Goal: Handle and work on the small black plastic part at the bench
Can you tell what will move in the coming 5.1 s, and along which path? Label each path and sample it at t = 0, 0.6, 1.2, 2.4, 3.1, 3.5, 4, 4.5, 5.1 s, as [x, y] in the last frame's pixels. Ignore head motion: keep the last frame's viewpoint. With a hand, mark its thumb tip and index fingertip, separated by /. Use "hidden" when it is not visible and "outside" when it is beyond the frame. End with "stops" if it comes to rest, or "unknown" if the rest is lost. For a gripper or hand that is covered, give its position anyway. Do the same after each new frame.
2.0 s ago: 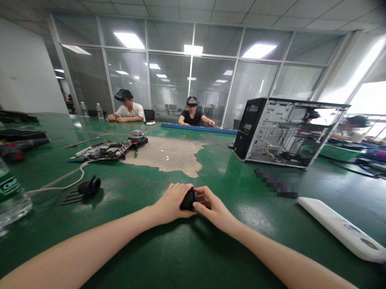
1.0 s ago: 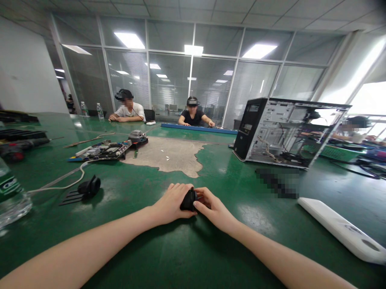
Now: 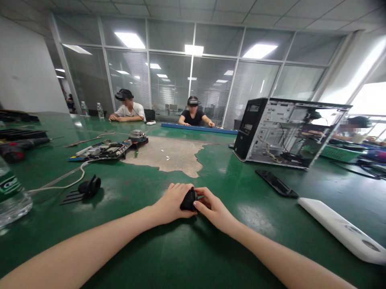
right hand: [195, 204]/[193, 193] [195, 205]/[195, 195] [200, 199]/[202, 192] [194, 199]/[192, 194] [194, 200]/[194, 194] [194, 197]/[193, 195] [194, 198]/[195, 195] stops

